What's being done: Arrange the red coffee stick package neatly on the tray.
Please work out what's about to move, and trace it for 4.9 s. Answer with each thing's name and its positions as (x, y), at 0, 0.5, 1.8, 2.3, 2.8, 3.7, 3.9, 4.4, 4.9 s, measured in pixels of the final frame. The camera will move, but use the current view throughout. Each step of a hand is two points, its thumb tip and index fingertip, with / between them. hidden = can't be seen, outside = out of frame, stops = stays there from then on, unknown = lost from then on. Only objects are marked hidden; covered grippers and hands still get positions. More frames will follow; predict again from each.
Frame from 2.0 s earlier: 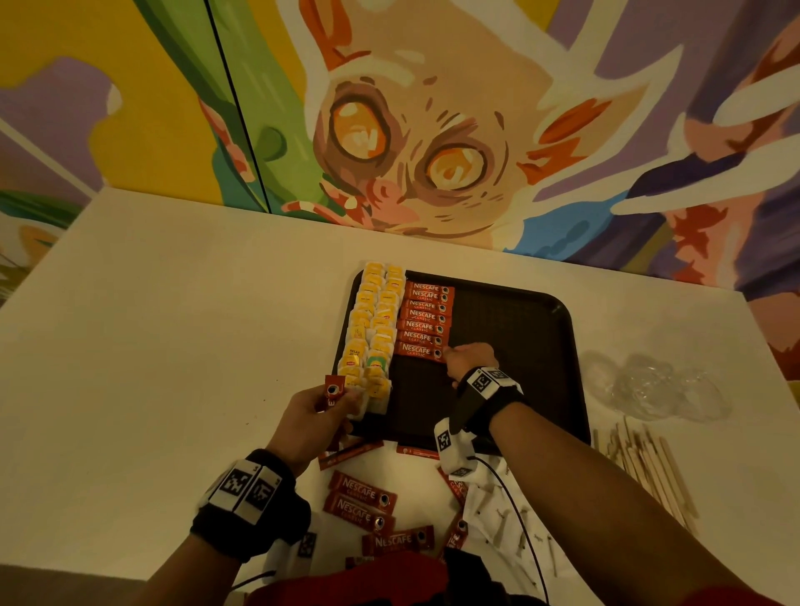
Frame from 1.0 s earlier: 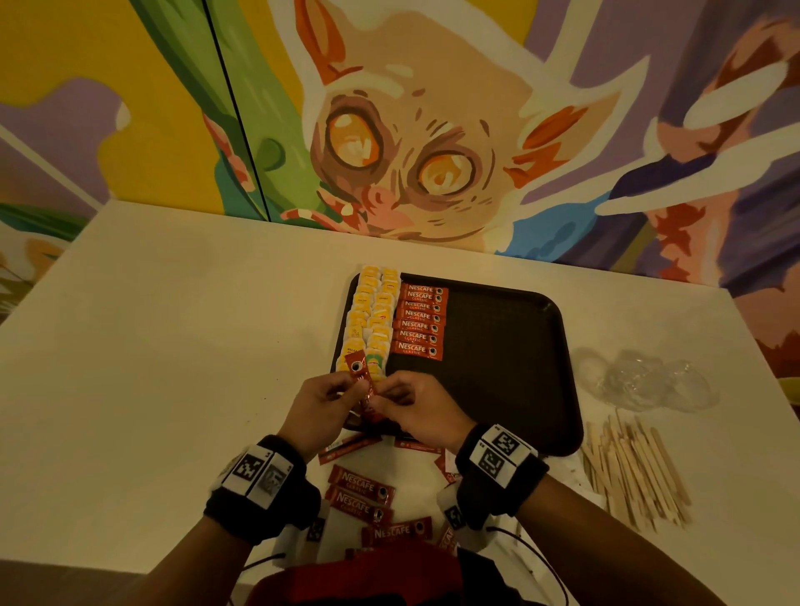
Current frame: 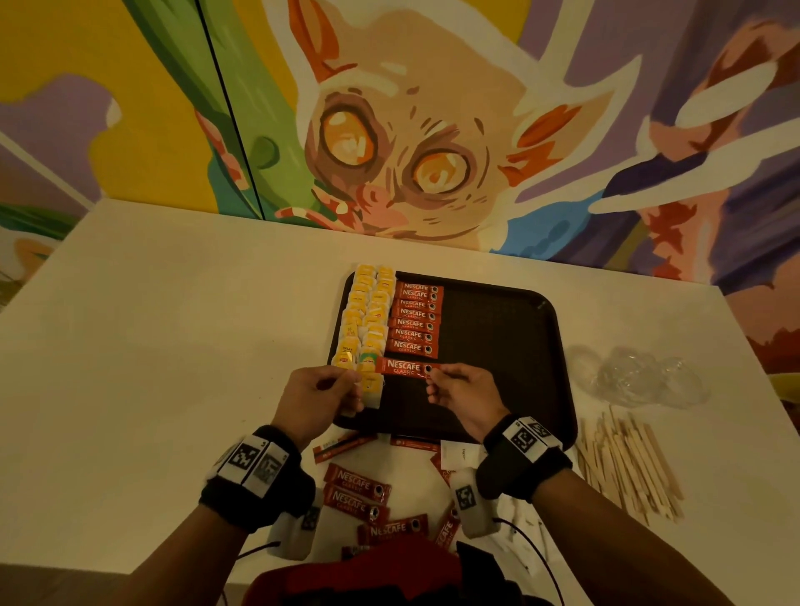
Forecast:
red Nescafe coffee stick: (440, 466) (440, 466) (440, 466) (447, 474) (424, 455) (397, 405) (387, 450) (400, 425) (391, 420)
bunch of red Nescafe coffee sticks: (358, 495) (358, 495) (382, 512) (390, 488) (388, 455) (338, 423) (339, 420) (348, 416) (346, 401)
pile of white sachets: (519, 525) (519, 525) (525, 534) (564, 504) stops
left hand: (353, 373)/(360, 384) (348, 418)/(357, 426) (391, 552)/(396, 461) (378, 500)/(381, 453) (376, 480)/(370, 452) (349, 398)/(361, 397) (349, 385)/(362, 398) (371, 401)/(379, 410) (374, 390)/(381, 394)
right hand: (432, 374)/(429, 369) (427, 364)/(432, 366) (477, 468)/(472, 453) (438, 479)/(449, 463) (422, 465)/(426, 464) (406, 408)/(392, 407) (398, 421)/(383, 425) (410, 397)/(406, 391) (401, 396)/(403, 384)

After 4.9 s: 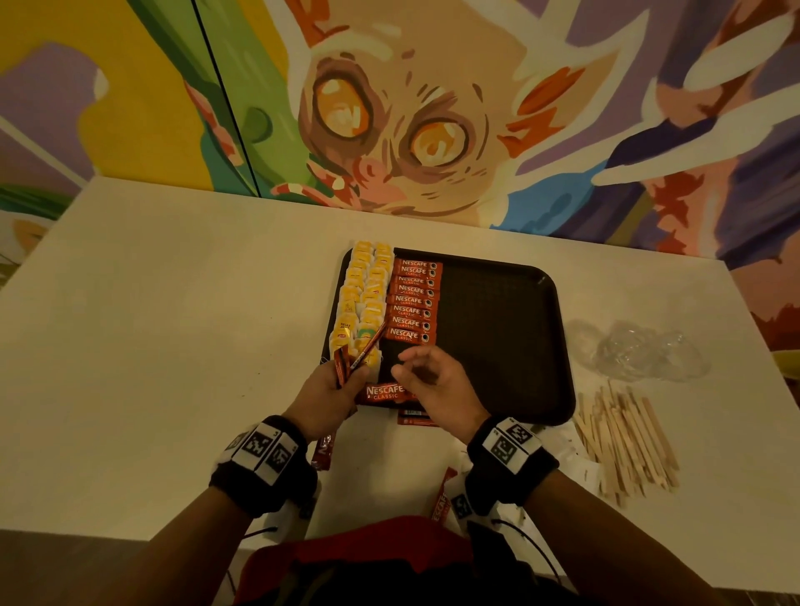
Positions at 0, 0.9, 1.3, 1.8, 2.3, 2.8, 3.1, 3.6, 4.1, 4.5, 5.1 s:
red Nescafe coffee stick: (388, 392) (389, 368) (411, 351) (404, 342) (404, 342) (404, 343) (398, 339) stops
red Nescafe coffee stick: hidden hidden hidden hidden hidden hidden (372, 345) (382, 358) (392, 359) (392, 357) (402, 355)
bunch of red Nescafe coffee sticks: (342, 374) (340, 368) (321, 368) (317, 367) (319, 366) (325, 370) (339, 375) (347, 381) (337, 357) (334, 346) (336, 350)
left hand: (371, 363)/(378, 366) (366, 356)/(375, 357) (344, 352)/(353, 356) (338, 353)/(346, 366) (343, 354)/(350, 366) (349, 358)/(355, 376) (363, 365)/(365, 386) (375, 368)/(378, 377) (371, 340)/(369, 352) (367, 339)/(367, 338) (365, 344)/(364, 352)
right hand: (398, 369)/(400, 357) (414, 366)/(406, 361) (435, 355)/(436, 350) (420, 348)/(426, 350) (418, 348)/(433, 348) (422, 339)/(440, 341) (399, 318)/(395, 335) (398, 339)/(394, 344) (408, 358)/(402, 347) (417, 356)/(412, 351) (431, 356)/(424, 349)

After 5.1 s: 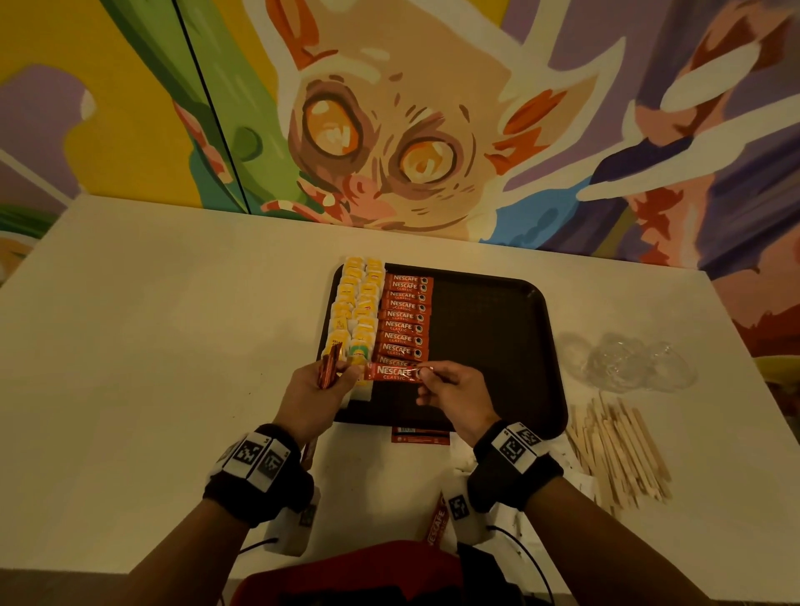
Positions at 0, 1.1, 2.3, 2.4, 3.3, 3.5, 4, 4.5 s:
red Nescafe coffee stick: hidden hidden hidden hidden (370, 382) (379, 376) (380, 391) (406, 396)
bunch of red Nescafe coffee sticks: (329, 370) (320, 378) (323, 380) (328, 381) (313, 381) (319, 377) (320, 385) (317, 393)
left hand: (357, 363)/(357, 371) (351, 371)/(352, 374) (348, 376)/(349, 386) (352, 377)/(353, 388) (349, 368)/(350, 389) (350, 369)/(358, 368) (357, 384)/(353, 373) (351, 389)/(349, 385)
right hand: (424, 373)/(417, 366) (419, 378)/(427, 381) (425, 370)/(431, 374) (416, 361)/(422, 364) (397, 379)/(393, 367) (407, 376)/(398, 365) (406, 393)/(405, 381) (427, 401)/(430, 395)

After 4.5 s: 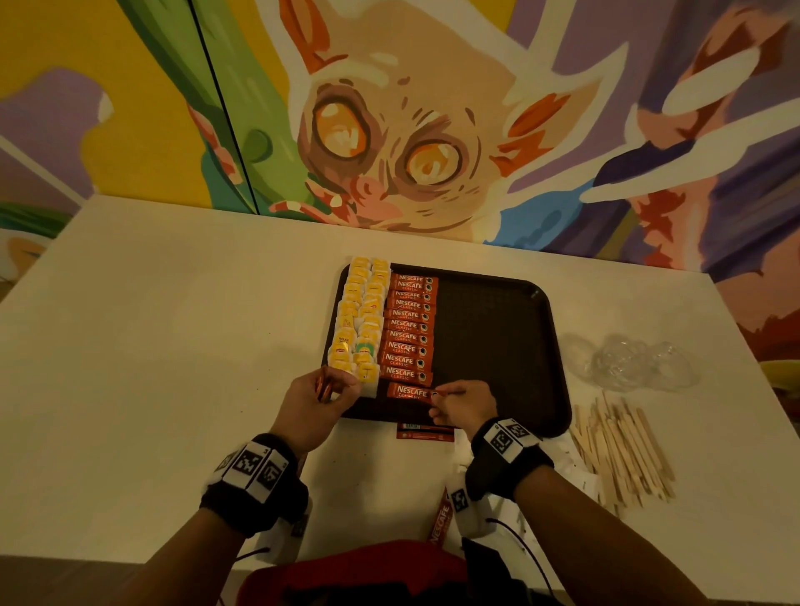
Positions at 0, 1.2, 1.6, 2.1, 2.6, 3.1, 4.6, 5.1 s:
red Nescafe coffee stick: (411, 392) (400, 383) stops
red Nescafe coffee stick: hidden hidden hidden (345, 383) (374, 375) (382, 371) (408, 403) (403, 399)
left hand: (358, 383)/(356, 380) (351, 372)/(352, 378) (326, 356)/(336, 357) (306, 357)/(312, 355) (357, 363)/(362, 369) (359, 373)/(356, 358) (355, 389)/(355, 395) (354, 386)/(355, 397)
right hand: (432, 398)/(435, 392) (413, 383)/(432, 378) (387, 367)/(395, 366) (360, 393)/(357, 384) (393, 384)/(390, 373) (406, 370)/(410, 353) (433, 396)/(425, 395) (426, 394)/(431, 390)

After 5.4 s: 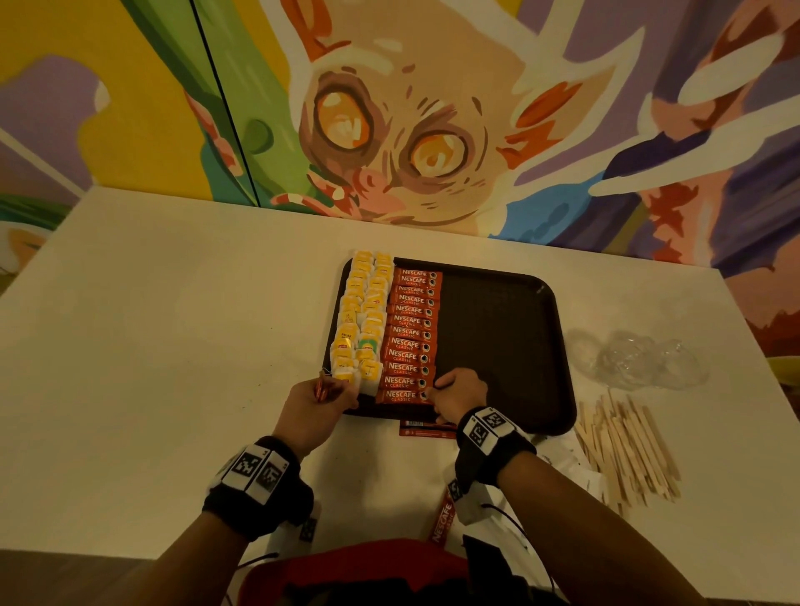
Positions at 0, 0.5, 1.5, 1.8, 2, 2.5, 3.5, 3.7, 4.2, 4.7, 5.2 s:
red Nescafe coffee stick: hidden hidden hidden (354, 380) (351, 377) (386, 370) (374, 394) (389, 399) (406, 402) stops
bunch of red Nescafe coffee sticks: (324, 390) (334, 410) (351, 390) (344, 404) (339, 412) (327, 392) (328, 390) (333, 392) hidden hidden hidden
left hand: (356, 382)/(357, 392) (352, 374)/(359, 379) (347, 367)/(371, 368) (345, 365)/(369, 366) (343, 364)/(365, 369) (352, 368)/(355, 376) (364, 378)/(360, 377) (365, 388)/(363, 385) (377, 398)/(370, 395) (379, 403)/(373, 393) (378, 405)/(374, 397)
right hand: (425, 389)/(436, 384) (425, 384)/(438, 381) (346, 428)/(361, 383) (347, 427)/(346, 388) (361, 396)/(355, 387) (419, 370)/(416, 373) (386, 418)/(382, 412) (411, 403)/(409, 399) (434, 401)/(432, 398) (428, 403)/(440, 394) (428, 397)/(439, 392)

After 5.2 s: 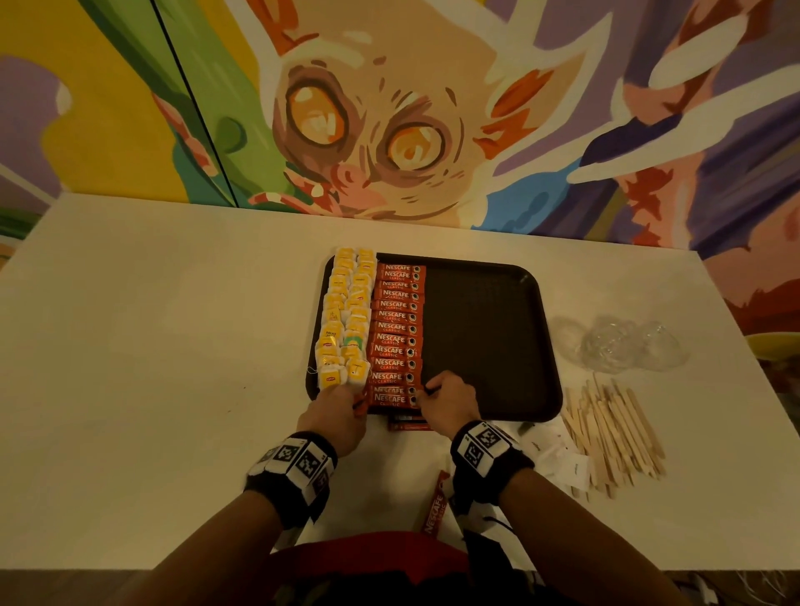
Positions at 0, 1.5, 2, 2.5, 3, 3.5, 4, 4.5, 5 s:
red Nescafe coffee stick: (436, 502) (411, 509) (439, 406) (394, 399) (393, 379) (397, 382) (393, 382) (390, 383) (386, 384)
bunch of red Nescafe coffee sticks: hidden (401, 448) (389, 437) (351, 381) (353, 368) (334, 361) (333, 366) (339, 369) (364, 379)
pair of red coffee sticks: (409, 424) (415, 448) hidden hidden hidden hidden hidden hidden hidden
left hand: (365, 401)/(362, 394) (406, 453)/(406, 429) (380, 452)/(379, 439) (360, 371)/(361, 360) (372, 362)/(368, 360) (351, 357)/(351, 364) (349, 363)/(349, 375) (356, 366)/(355, 374) (382, 376)/(384, 383)
right hand: (416, 391)/(427, 385) (416, 501)/(414, 492) (442, 418)/(445, 416) (422, 398)/(415, 391) (419, 375)/(414, 369) (426, 375)/(421, 372) (413, 377)/(416, 373) (409, 379)/(415, 372) (390, 365)/(387, 352)

